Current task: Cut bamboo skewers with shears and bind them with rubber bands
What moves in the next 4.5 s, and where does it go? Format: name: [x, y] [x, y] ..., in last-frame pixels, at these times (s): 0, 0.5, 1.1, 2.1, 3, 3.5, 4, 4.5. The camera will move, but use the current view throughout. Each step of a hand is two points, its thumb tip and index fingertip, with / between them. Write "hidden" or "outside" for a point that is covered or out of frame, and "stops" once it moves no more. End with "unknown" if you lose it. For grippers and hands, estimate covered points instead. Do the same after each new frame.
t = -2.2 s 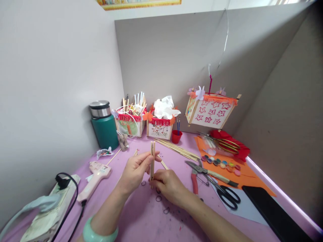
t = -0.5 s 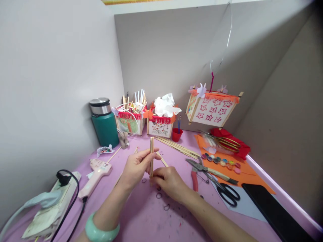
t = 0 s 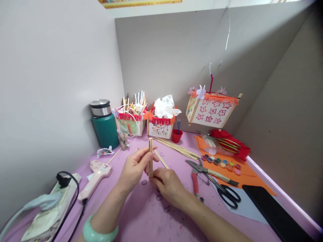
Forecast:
bundle of cut bamboo skewers: [151, 159] [151, 161] [151, 161] [152, 159] [148, 166] [151, 165] [153, 173] [151, 169]
small black rubber band: hidden hidden hidden [163, 159] [163, 163] [173, 151] [170, 155] [165, 156]
left hand: [153, 153]/[156, 148] [152, 152]/[155, 151] [153, 153]/[157, 155] [155, 154]/[159, 156] [162, 158]/[159, 164] [157, 154]/[163, 159] [167, 163]/[169, 173] [162, 159]/[163, 151]
right hand: [154, 179]/[150, 183] [154, 176]/[151, 184] [153, 182]/[151, 187] [165, 158]/[163, 160] [167, 161]/[166, 168] [174, 151]/[168, 147] [172, 160]/[166, 152] [170, 160]/[166, 160]

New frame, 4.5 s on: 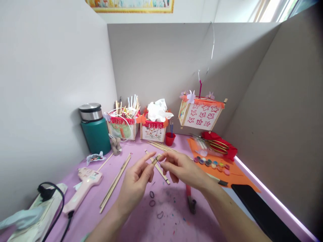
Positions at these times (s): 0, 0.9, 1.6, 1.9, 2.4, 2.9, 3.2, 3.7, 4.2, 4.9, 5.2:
bundle of cut bamboo skewers: [143, 175] [141, 178] [139, 177] [140, 180] [133, 185] [141, 173] [140, 177] [139, 183] [141, 186] [139, 178] [146, 175]
small black rubber band: [157, 160] [157, 162] [152, 161] [161, 164] [161, 168] [147, 149] [139, 153] [141, 158] [143, 161] [137, 153] [146, 140]
left hand: [154, 164]/[156, 156] [156, 166]/[159, 161] [151, 164]/[154, 158] [156, 168]/[161, 162] [156, 172]/[160, 167] [147, 159]/[150, 149] [139, 156]/[141, 146] [140, 158]/[147, 156] [145, 162]/[150, 171] [136, 153]/[144, 150] [149, 161]/[153, 158]
right hand: [162, 164]/[158, 164] [160, 163]/[160, 167] [157, 168]/[152, 171] [162, 161]/[166, 166] [162, 163]/[164, 165] [152, 176]/[150, 166] [140, 192]/[136, 203] [140, 197]/[135, 209] unknown

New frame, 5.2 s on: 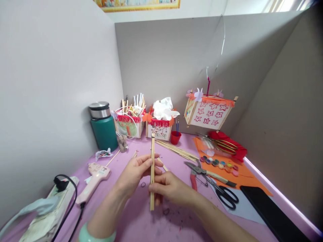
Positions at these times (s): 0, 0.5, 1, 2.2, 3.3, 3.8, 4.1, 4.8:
bundle of cut bamboo skewers: [152, 172] [148, 165] [147, 162] [151, 187] [137, 176] [141, 181] [139, 182] [143, 183]
small black rubber band: [153, 137] [137, 137] [133, 136] [131, 223] hidden [124, 216] [124, 216] [131, 217]
small black rubber band: [143, 184] [143, 184] [143, 184] hidden [143, 182] [158, 161] [158, 163] [161, 165]
left hand: [156, 159]/[160, 156] [147, 154]/[149, 152] [146, 151]/[146, 152] [167, 166]/[170, 171] [151, 154]/[152, 160] [160, 161]/[159, 165] [159, 162]/[155, 166] [160, 160]/[159, 167]
right hand: [149, 188]/[150, 195] [151, 175]/[150, 187] [153, 173]/[148, 184] [175, 146]/[166, 152] [147, 182]/[143, 183] [159, 162]/[159, 164] [159, 162]/[160, 165] [167, 166]/[162, 168]

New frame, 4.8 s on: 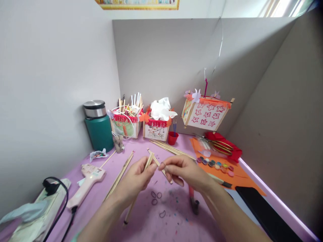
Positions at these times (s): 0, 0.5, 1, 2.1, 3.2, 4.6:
small black rubber band: [126, 222] hidden hidden [110, 199] [106, 195] hidden
small black rubber band: [158, 167] [163, 170] [160, 162] [163, 170] [166, 166] [159, 166]
left hand: [157, 162]/[156, 169] [165, 169]/[159, 184] [159, 161]/[160, 163] [161, 171]/[163, 167] [157, 171]/[166, 164] [159, 167]/[159, 161]
right hand: [164, 168]/[159, 169] [165, 177]/[160, 170] [162, 162]/[164, 164] [162, 164]/[166, 170] [167, 167]/[173, 172] [161, 165]/[163, 166]

